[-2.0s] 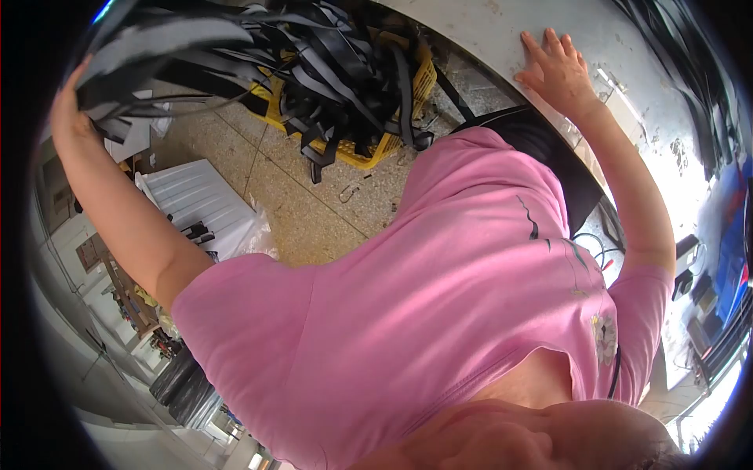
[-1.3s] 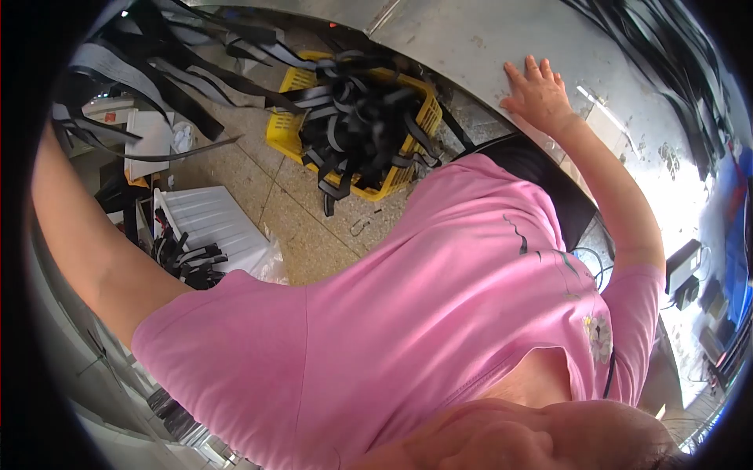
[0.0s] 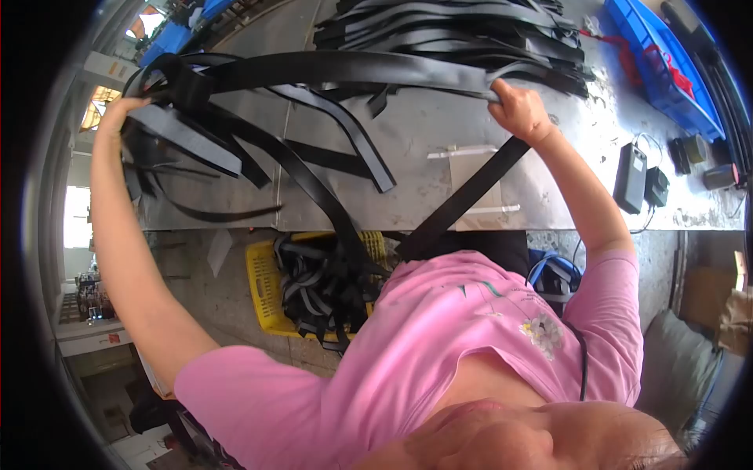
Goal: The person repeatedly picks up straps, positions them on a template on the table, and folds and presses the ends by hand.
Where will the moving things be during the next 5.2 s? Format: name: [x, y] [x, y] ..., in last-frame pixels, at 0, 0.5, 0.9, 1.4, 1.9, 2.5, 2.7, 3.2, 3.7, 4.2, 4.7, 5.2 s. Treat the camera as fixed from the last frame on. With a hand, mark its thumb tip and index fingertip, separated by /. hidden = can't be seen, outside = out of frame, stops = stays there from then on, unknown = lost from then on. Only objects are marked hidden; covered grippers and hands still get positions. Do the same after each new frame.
tangled bunch of black and grey straps: [188, 106] [287, 146] [269, 151] [269, 151] [330, 140] [299, 147] stops
black and grey webbing strap: [459, 78] [445, 124] [441, 126] [474, 145] [545, 138] [582, 123] [596, 115] [589, 138] [586, 147] [583, 145] [585, 148] [589, 148]
left hand: [142, 102]/[147, 90] [261, 124]/[253, 97] [406, 140]/[403, 109] [410, 164]/[432, 135] [338, 90]/[352, 53] [459, 117]/[462, 103] [486, 143]/[494, 120] [490, 191]/[496, 166] [498, 209]/[494, 171] [501, 206]/[499, 168] [502, 203]/[499, 165] [484, 166]/[479, 150]
right hand: [491, 103]/[494, 94] [470, 137]/[473, 128] [469, 139]/[474, 130] [493, 146]/[495, 132] [564, 102]/[566, 89] [531, 150]/[524, 128] [530, 144]/[526, 124] [511, 165]/[517, 158] [515, 160]/[521, 153] [513, 155]/[518, 149] [504, 151]/[509, 152] [505, 150]/[509, 152]

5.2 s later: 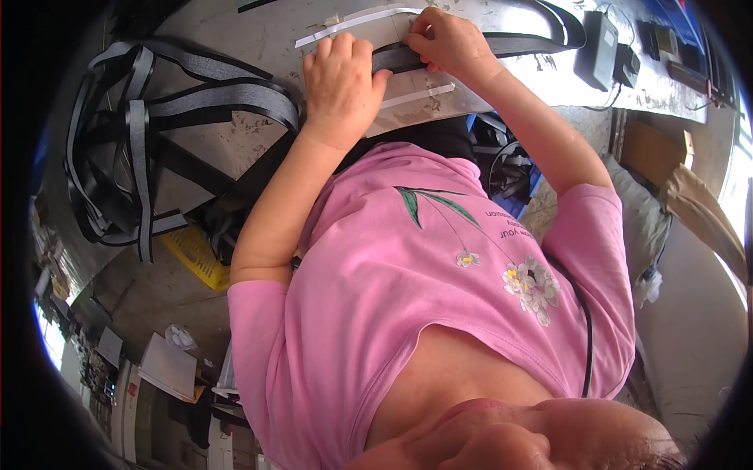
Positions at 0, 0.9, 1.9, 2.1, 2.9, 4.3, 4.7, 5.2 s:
black and grey webbing strap: [562, 38] [575, 45] [575, 44] [575, 43] [556, 41] [547, 31] [548, 38] [543, 40]
left hand: [382, 73]/[367, 50] [433, 83]/[416, 42] [452, 85]/[432, 36] [457, 89]/[441, 36] [265, 55]/[243, 25] [421, 146]/[404, 94] [425, 140]/[411, 89] unknown
right hand: [412, 38]/[418, 36] [427, 37]/[426, 28] [477, 42]/[491, 17] [478, 41]/[489, 16] [416, 140]/[391, 90] [435, 73]/[446, 56] [438, 75]/[440, 59] [421, 58]/[430, 53]

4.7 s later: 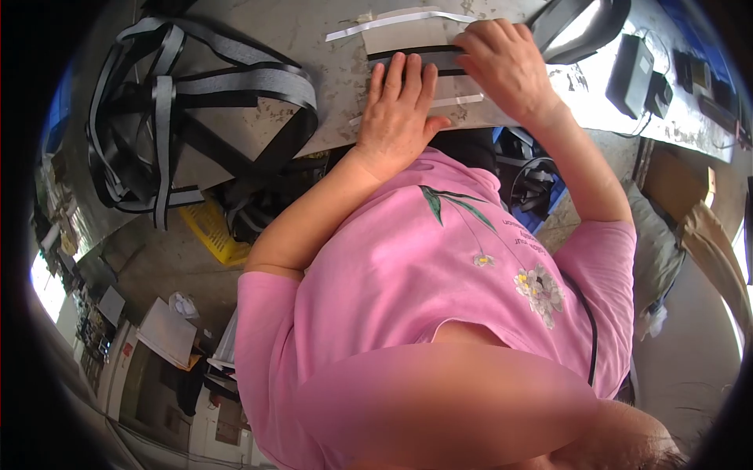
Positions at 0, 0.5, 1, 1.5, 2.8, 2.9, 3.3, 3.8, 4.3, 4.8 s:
black and grey webbing strap: [571, 35] [567, 38] [567, 42] [554, 45] [530, 43] [530, 43] [532, 43] [532, 44] [525, 23] outside
right hand: [461, 58]/[464, 44] [447, 42]/[456, 38] [450, 44]/[457, 45] [439, 43]/[446, 42] [476, 65]/[493, 34] [475, 64]/[494, 34] [481, 62]/[495, 33] [476, 72]/[486, 54] [555, 43]/[602, 50] [593, 62]/[606, 45]

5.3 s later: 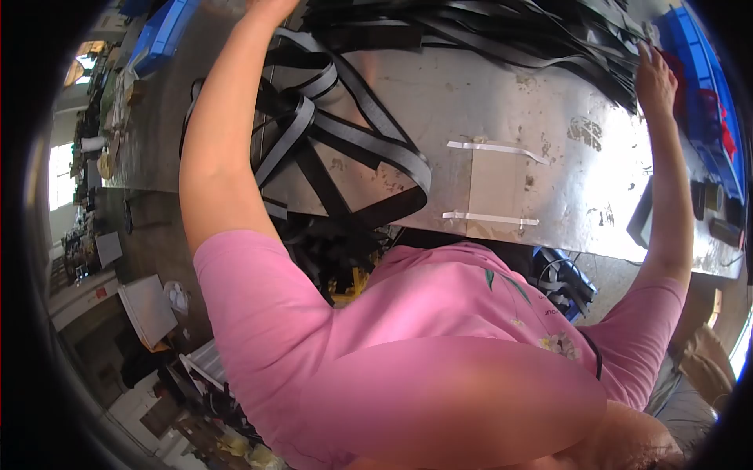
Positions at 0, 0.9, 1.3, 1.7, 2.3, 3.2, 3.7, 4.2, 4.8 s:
tangled bunch of black and grey straps: [300, 123] [247, 138] [245, 117] [288, 88] stops
black and grey webbing strap: hidden [478, 38] [609, 99] [607, 155] [632, 165] [638, 195] [640, 200] stops
left hand: outside [324, 108]/[304, 98] [303, 73]/[288, 58] [478, 181]/[492, 157] [520, 220]/[532, 187] [530, 218]/[543, 184] [533, 219]/[546, 184] [526, 187]/[530, 155] [548, 193]/[538, 191]
right hand: [638, 61]/[636, 44] [595, 98]/[587, 96] [623, 169]/[613, 156] [546, 159]/[548, 157] [581, 180]/[598, 152] [552, 170]/[555, 165] [554, 166]/[559, 163] [555, 164]/[558, 163] [550, 159]/[552, 160]

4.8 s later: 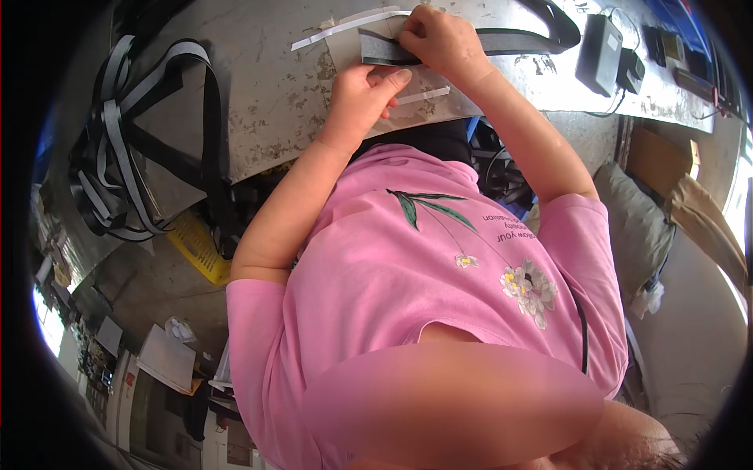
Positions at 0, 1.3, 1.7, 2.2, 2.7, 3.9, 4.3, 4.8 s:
black and grey webbing strap: [559, 38] [549, 40] [552, 40] [552, 27] outside outside outside outside
left hand: [410, 75]/[401, 76] [405, 99]/[389, 49] [402, 99]/[392, 46] [379, 84]/[379, 52] outside [325, 87]/[325, 64] [379, 134]/[355, 85] [394, 124]/[372, 73]
right hand: [405, 32]/[413, 31] [438, 47]/[452, 14] [440, 44]/[452, 13] [391, 103]/[387, 44] [436, 102]/[403, 64] [399, 59]/[414, 38] [398, 61]/[408, 42] [411, 51]/[422, 34]

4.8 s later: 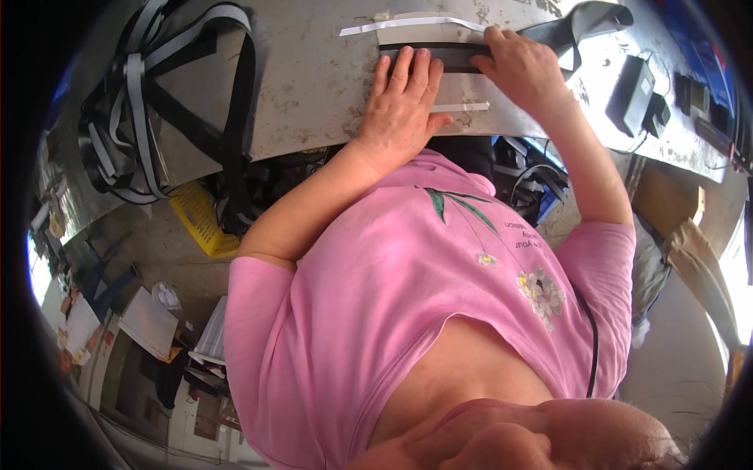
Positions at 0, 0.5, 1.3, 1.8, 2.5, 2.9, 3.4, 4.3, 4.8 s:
black and grey webbing strap: [565, 29] [554, 37] [548, 40] [543, 44] [546, 41] [548, 40] [548, 40] [545, 38] [542, 44]
left hand: [445, 117]/[439, 65] [446, 113]/[439, 62] [420, 67]/[409, 37] [448, 71]/[434, 62] [463, 90]/[437, 42] [457, 90]/[444, 41] [458, 99]/[445, 43] [464, 95]/[457, 41] [494, 46]/[493, 38]
right hand: [477, 56]/[490, 44] [458, 39]/[468, 37] [458, 40]/[465, 44] [450, 36]/[457, 39] [493, 56]/[503, 30] [490, 52]/[508, 26] [491, 50]/[507, 25] [496, 52]/[508, 35] [511, 71]/[513, 47]

